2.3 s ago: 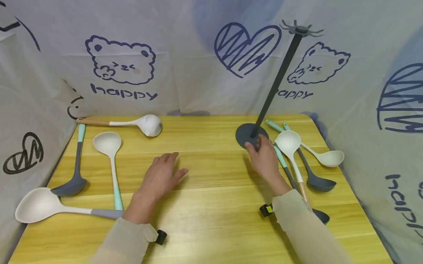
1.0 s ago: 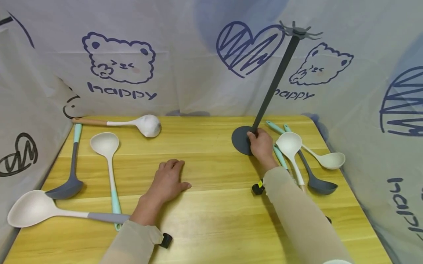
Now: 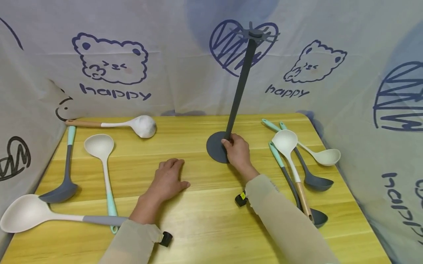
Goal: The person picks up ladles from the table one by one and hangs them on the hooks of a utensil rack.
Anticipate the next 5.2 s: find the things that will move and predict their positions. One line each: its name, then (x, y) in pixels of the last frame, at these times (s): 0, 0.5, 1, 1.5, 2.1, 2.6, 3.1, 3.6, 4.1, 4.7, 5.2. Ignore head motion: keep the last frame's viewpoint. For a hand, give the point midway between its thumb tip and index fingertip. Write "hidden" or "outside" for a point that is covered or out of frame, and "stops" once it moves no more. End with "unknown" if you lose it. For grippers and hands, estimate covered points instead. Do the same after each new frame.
dark gray utensil rack: (241, 90) (224, 92) (212, 93) (202, 95) stops
white ladle with wooden handle: (295, 172) (295, 172) (295, 172) (295, 172) (295, 172) (295, 172) (295, 172) (294, 171) (287, 171) (261, 158) (262, 152)
left hand: (186, 169) (188, 166) (188, 165) (188, 165) (197, 156) (204, 145) stops
right hand: (222, 139) (210, 142) (202, 146) (198, 146) (201, 148) (239, 161) (280, 169) (292, 180) (283, 172) (251, 156) (258, 153)

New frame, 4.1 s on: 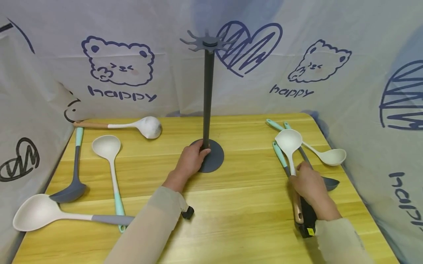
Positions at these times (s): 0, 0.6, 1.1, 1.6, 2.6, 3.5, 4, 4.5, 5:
white ladle with wooden handle: (293, 171) (266, 157) (267, 152) (269, 134) (243, 114) (239, 115) (239, 116) (238, 117) (234, 117)
right hand: (288, 172) (255, 156) (262, 153) (261, 136) (234, 122) (230, 123) (230, 125) (229, 126) (225, 126)

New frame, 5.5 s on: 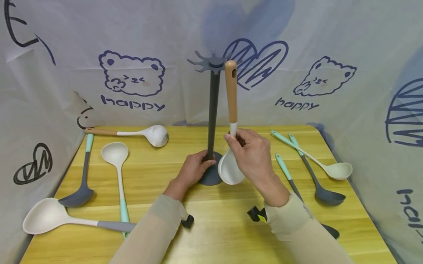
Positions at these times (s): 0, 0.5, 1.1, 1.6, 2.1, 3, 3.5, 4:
gray ladle with mint handle: (296, 191) (296, 191) (296, 191) (296, 191) (296, 191) (293, 193) (273, 166) (263, 128)
right hand: (224, 136) (221, 134) (217, 132) (237, 142) (278, 170) (288, 195) (265, 166) (253, 135)

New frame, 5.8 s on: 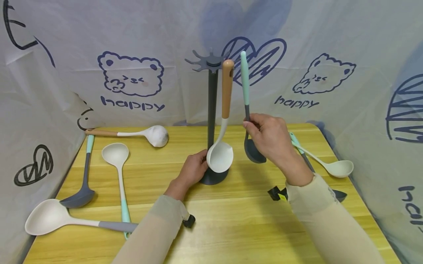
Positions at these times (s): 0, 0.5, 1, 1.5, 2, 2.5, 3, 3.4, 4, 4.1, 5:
gray ladle with mint handle: (247, 112) (247, 111) (246, 111) (246, 111) (240, 111) (234, 111) (232, 111) (229, 112) (234, 113) (233, 113) (239, 121)
right hand: (241, 124) (241, 123) (241, 124) (241, 124) (236, 124) (229, 122) (226, 121) (222, 124) (228, 125) (229, 125) (238, 128)

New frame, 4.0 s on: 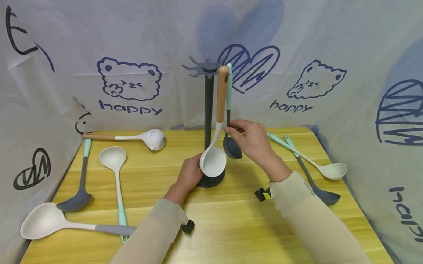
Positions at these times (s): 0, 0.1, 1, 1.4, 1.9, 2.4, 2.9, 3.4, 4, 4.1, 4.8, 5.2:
gray ladle with mint handle: (229, 116) (228, 116) (234, 126) stops
left hand: (207, 159) (207, 159) (206, 165) (207, 164) (205, 140) (215, 134) (216, 136) stops
right hand: (224, 128) (225, 128) (234, 131) (244, 135) (258, 140) (282, 153) (300, 170) (300, 173) (296, 175) (293, 175) (297, 156) (296, 158)

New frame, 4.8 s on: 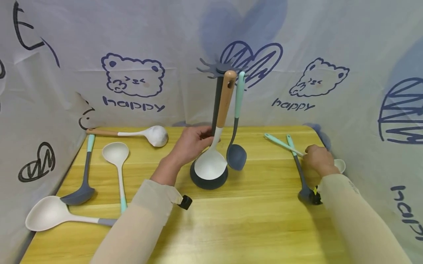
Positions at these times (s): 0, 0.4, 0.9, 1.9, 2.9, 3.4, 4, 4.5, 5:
white ladle with mint handle: (306, 155) (304, 156) (302, 159) (289, 124) (256, 108) (251, 109) (244, 111) (241, 110) (237, 110)
right hand: (298, 154) (297, 157) (296, 157) (279, 130) (246, 120) (242, 122) (236, 122) (231, 121) (226, 125)

